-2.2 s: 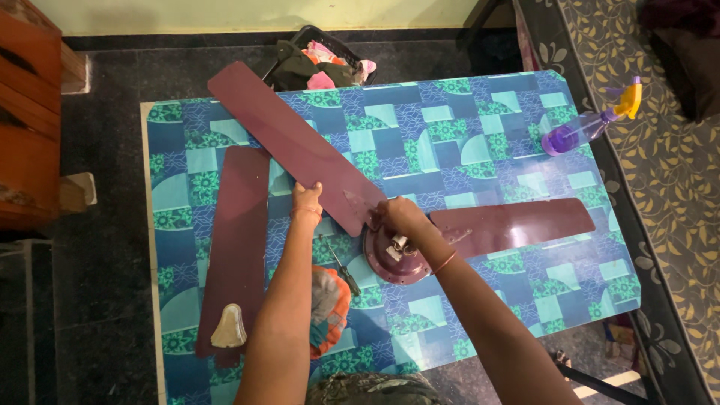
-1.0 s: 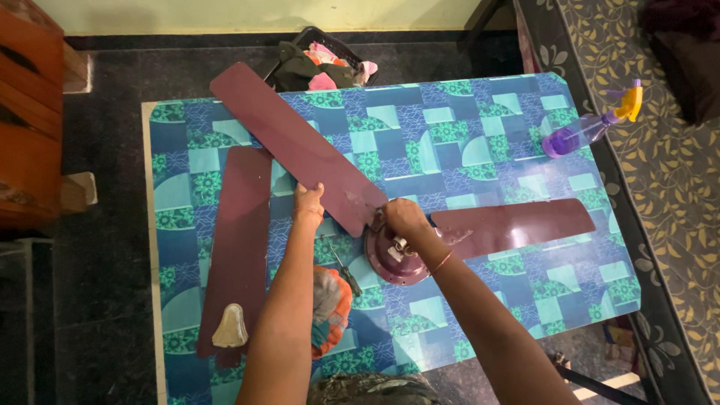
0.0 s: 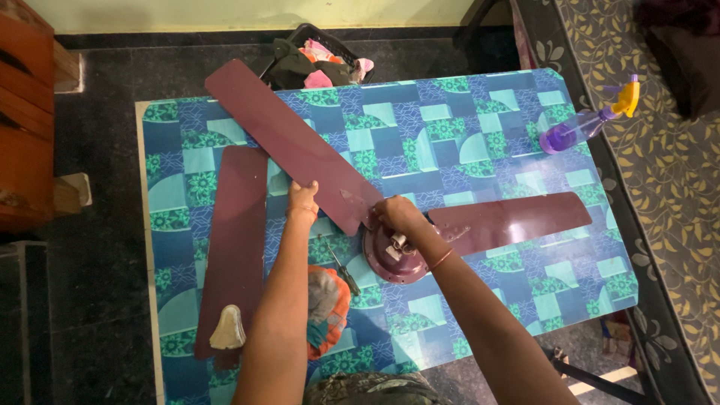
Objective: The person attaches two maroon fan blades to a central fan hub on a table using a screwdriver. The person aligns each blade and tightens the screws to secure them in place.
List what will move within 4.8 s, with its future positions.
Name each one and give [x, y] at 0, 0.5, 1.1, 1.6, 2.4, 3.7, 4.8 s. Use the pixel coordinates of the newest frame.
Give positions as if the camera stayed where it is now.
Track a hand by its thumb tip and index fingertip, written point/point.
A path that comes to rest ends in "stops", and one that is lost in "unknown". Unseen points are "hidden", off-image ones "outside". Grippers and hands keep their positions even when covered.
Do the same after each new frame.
maroon fan blade: [294, 146] [294, 152] [297, 148] [294, 147] [292, 150] [291, 165] [288, 156]

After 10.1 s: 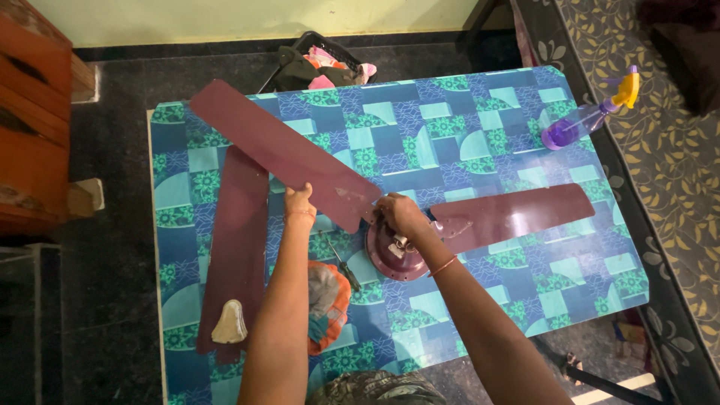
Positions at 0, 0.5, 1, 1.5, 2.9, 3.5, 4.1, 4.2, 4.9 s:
left hand: [310, 184]/[300, 172] [311, 181]/[306, 176] [312, 176]/[310, 178] [316, 183]/[310, 178] [354, 219]/[345, 207] [353, 221]/[346, 213] [354, 225]/[345, 215] stops

